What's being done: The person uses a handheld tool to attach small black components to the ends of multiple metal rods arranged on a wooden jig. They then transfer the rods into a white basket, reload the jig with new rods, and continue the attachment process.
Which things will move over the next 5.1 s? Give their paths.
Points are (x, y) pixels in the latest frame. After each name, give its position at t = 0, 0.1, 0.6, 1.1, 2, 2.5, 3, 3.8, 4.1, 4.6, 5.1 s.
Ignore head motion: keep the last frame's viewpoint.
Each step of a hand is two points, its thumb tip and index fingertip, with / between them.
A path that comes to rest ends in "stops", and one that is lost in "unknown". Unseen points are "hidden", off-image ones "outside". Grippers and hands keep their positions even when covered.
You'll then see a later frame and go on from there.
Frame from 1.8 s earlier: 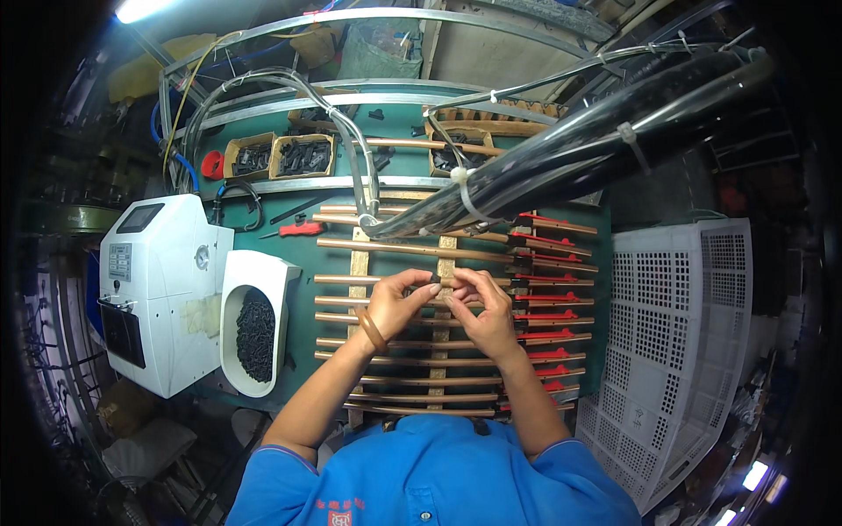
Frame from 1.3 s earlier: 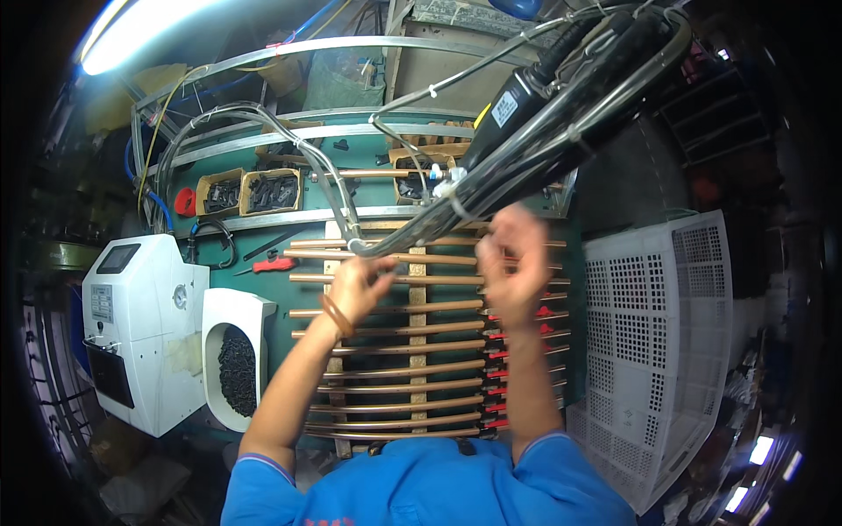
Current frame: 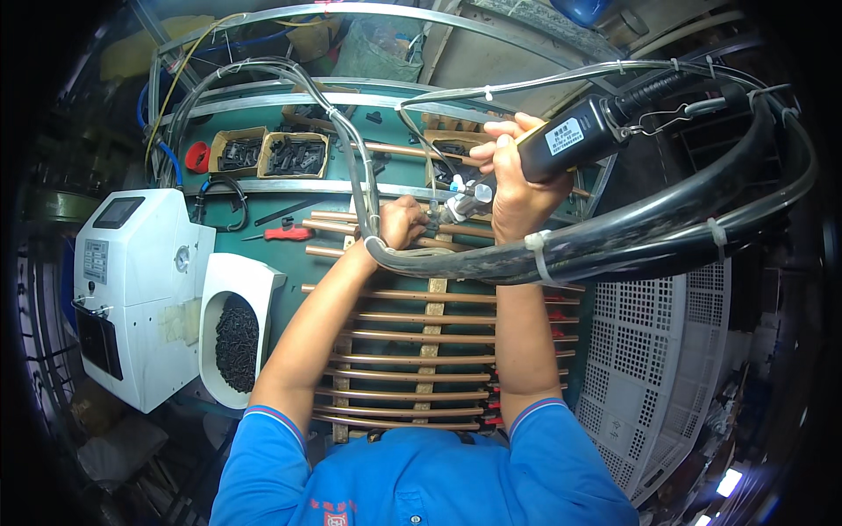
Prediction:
black hanging electric screwdriver: (559, 142) (556, 142) (545, 152) (544, 154) (515, 167) (495, 153) (482, 169) (624, 203) (639, 193) (616, 186) (613, 190)
handful of small black plastic parts: (430, 221) (429, 222) (428, 222) (428, 222) hidden hidden hidden (407, 286) (411, 284) (397, 274) (391, 270)
left hand: (421, 231)/(422, 221) (421, 230)/(420, 220) (419, 228)/(419, 217) (421, 229)/(420, 219) (417, 226)/(416, 213) (422, 225)/(420, 209) (425, 229)/(423, 215) (411, 263)/(423, 252) (421, 270)/(426, 264) (410, 264)/(408, 267) (408, 266)/(410, 260)
right hand: (501, 138)/(516, 115) (497, 141)/(513, 116) (489, 146)/(506, 125) (490, 146)/(506, 126) (461, 163)/(471, 153) (451, 155)/(474, 132) (444, 175)/(457, 158) (571, 187)/(586, 156) (552, 192)/(571, 160) (545, 181)/(563, 160) (547, 187)/(564, 163)

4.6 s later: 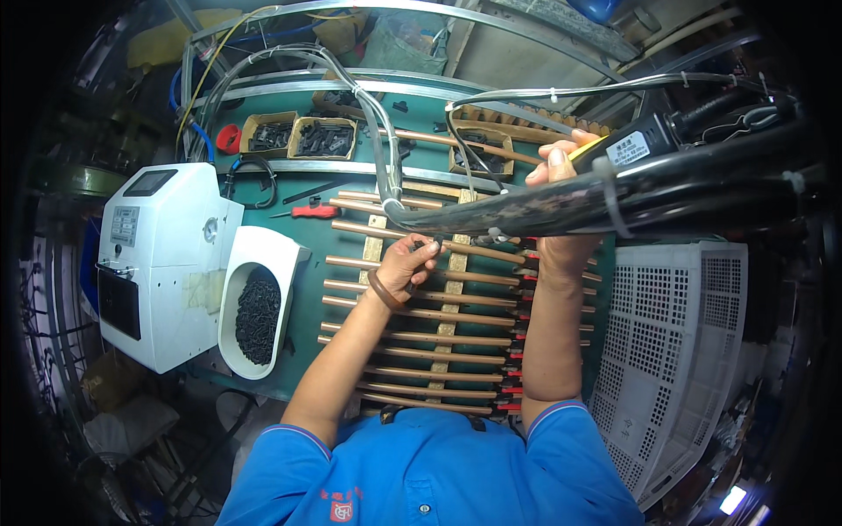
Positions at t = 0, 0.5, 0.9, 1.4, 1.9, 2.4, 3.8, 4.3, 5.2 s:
black hanging electric screwdriver: (618, 154) (616, 156) (615, 160) (570, 157) (572, 151) (583, 154) (577, 156) (561, 151) (526, 164)
handful of small black plastic parts: (420, 252) (414, 248) (428, 234) (443, 218) (403, 259) (411, 267) (444, 217) (442, 217) hidden
left hand: (432, 243)/(430, 246) (430, 244)/(432, 239) (424, 229)/(432, 220) (435, 214)/(437, 215) (405, 250)/(416, 234) (401, 254)/(409, 254) (438, 223)/(440, 217) (437, 212)/(437, 216) (434, 227)/(432, 215)
right hand: (558, 159)/(575, 140) (560, 163)/(576, 142) (557, 165)/(573, 144) (522, 152)/(537, 132) (517, 154)/(534, 140) (521, 168)/(542, 149) (527, 155)/(544, 142) (508, 143)/(527, 128) (474, 163)/(494, 146)

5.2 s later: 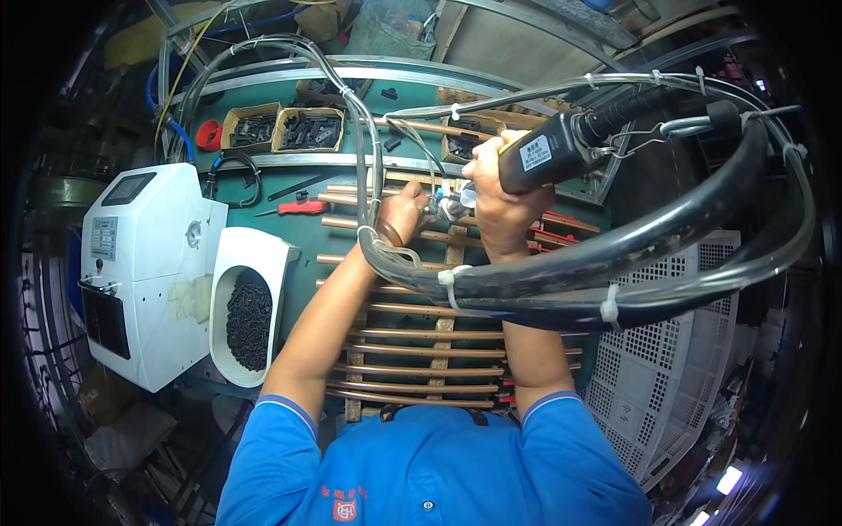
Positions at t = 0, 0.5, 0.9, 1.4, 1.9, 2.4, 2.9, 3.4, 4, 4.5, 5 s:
black hanging electric screwdriver: (535, 158) (559, 146) (644, 169) (621, 202) (612, 203) (623, 206) (625, 182) (612, 167) (582, 184) (570, 186) (545, 196)
handful of small black plastic parts: hidden hidden (413, 272) (425, 267) (410, 271) (421, 289) (432, 307) hidden hidden hidden hidden
left hand: (430, 219)/(428, 207) (426, 204)/(423, 194) (423, 253)/(430, 237) (423, 258)/(438, 253) (403, 255)/(421, 254) (460, 451)/(460, 446) (429, 317)/(438, 308) (437, 236)/(434, 225) (438, 246)/(440, 233) (440, 246)/(441, 237) (436, 240)/(433, 227)
right hand: (480, 156)/(502, 138) (498, 140)/(516, 123) (589, 159)/(592, 154) (564, 184)/(582, 145) (582, 179)/(587, 143) (579, 178)/(591, 147) (568, 170)/(584, 142) (550, 155)/(566, 135) (527, 169)/(544, 154) (518, 174)/(536, 158) (485, 186)/(507, 173)

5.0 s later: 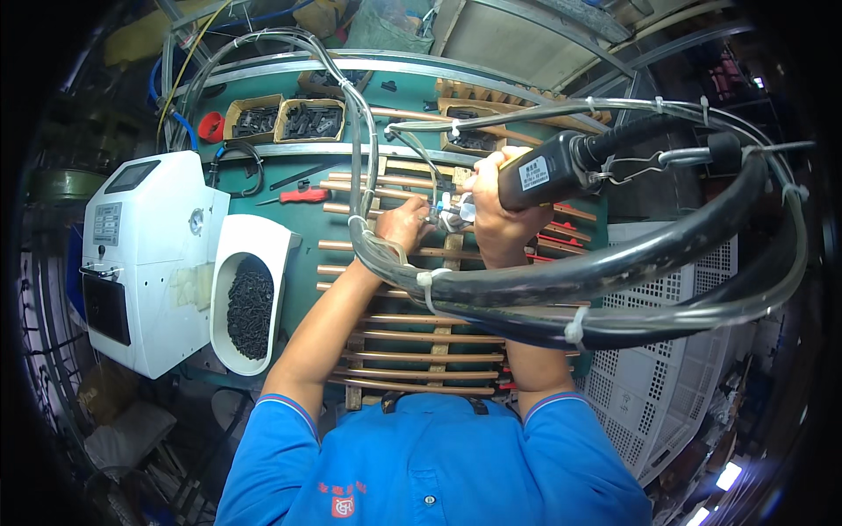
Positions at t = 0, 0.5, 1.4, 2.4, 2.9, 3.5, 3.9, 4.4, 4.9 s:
black hanging electric screwdriver: (537, 176) (599, 141) (591, 144) (567, 163) (567, 165) (565, 177) (561, 173) (554, 173) (549, 171)
right hand: (478, 169)/(499, 155) (543, 129)/(554, 114) (527, 150)/(552, 131) (514, 151)/(531, 135) (513, 150)/(537, 126) (513, 162)/(534, 140) (508, 161)/(533, 138) (502, 161)/(524, 141) (496, 164)/(519, 145)

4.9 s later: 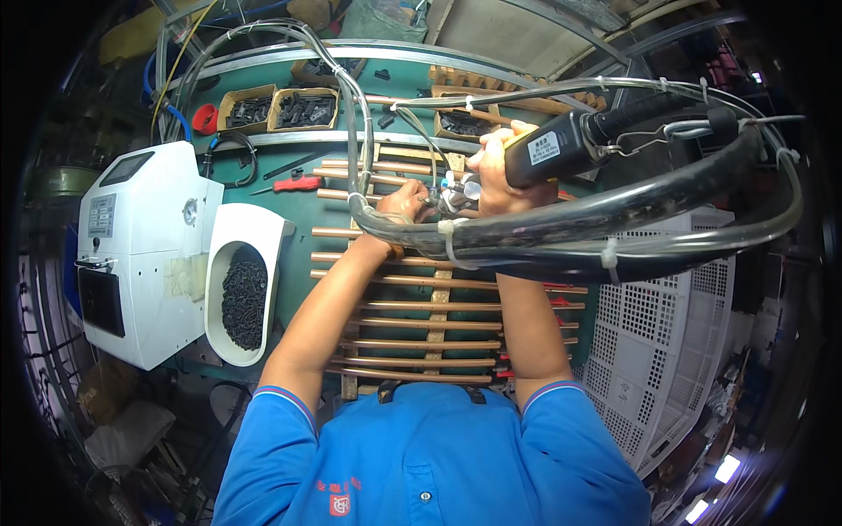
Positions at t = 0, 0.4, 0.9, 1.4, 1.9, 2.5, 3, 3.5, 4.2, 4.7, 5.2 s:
black hanging electric screwdriver: (543, 153) (527, 153) (617, 119) (624, 161) (614, 183) (594, 199) (587, 157) (602, 170) (588, 210) (554, 186) (550, 190)
handful of small black plastic parts: hidden hidden hidden (415, 292) (418, 300) (410, 367) (404, 420) (407, 306) (428, 236) hidden hidden
left hand: (427, 210)/(421, 201) (427, 210)/(424, 199) (436, 207)/(432, 187) (414, 270)/(430, 253) (427, 287)/(444, 270) (445, 406)/(460, 395) (406, 416)/(408, 405) (397, 303)/(404, 301) (422, 242)/(423, 232) (420, 243)/(420, 217) (418, 237)/(422, 224)
right hand: (490, 145)/(513, 127) (484, 156)/(503, 135) (550, 103)/(580, 77) (573, 144)/(597, 118) (562, 161)/(586, 134) (547, 176)/(567, 144) (534, 168)/(554, 141) (550, 172)/(566, 158) (541, 167)/(571, 142) (491, 187)/(507, 185) (493, 191)/(517, 173)

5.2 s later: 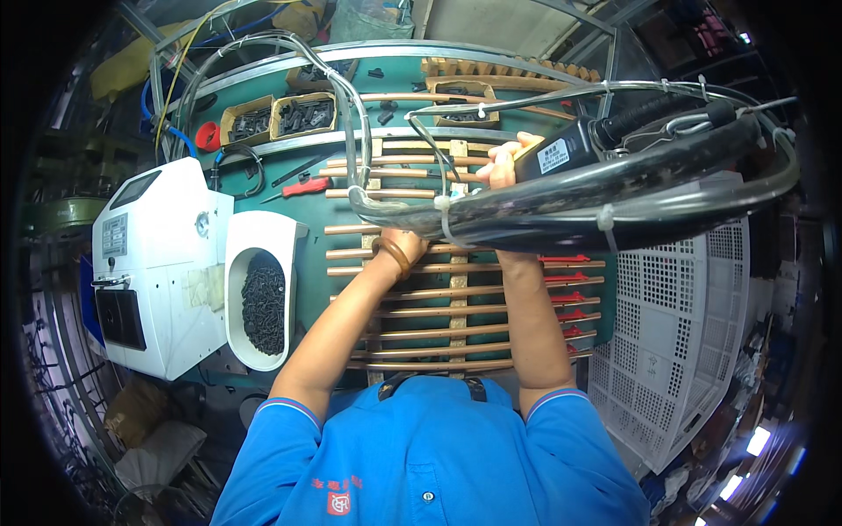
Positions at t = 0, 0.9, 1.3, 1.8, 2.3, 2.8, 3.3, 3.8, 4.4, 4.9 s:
black hanging electric screwdriver: (550, 159) (570, 170) (629, 172) (605, 205) (597, 200) (574, 205) hidden hidden (530, 210) (515, 217)
handful of small black plastic parts: hidden hidden (421, 269) (429, 264) (419, 255) (439, 231) (436, 237) hidden hidden hidden
left hand: (429, 227)/(432, 214) (430, 215)/(425, 205) (416, 268)/(430, 246) (434, 272)/(436, 259) (427, 263)/(429, 252) (435, 236)/(434, 234) (437, 251)/(435, 239) (436, 253)/(430, 242) (440, 246)/(444, 232) (442, 243)/(440, 238)
right hand: (494, 167)/(516, 147) (518, 157)/(543, 135) (572, 162)/(574, 157) (549, 189)/(550, 186) (538, 189)/(564, 164) (523, 187)/(546, 161) (514, 192)/(539, 173) (490, 201)/(516, 182) (487, 216)/(500, 194) (470, 225)/(478, 221)

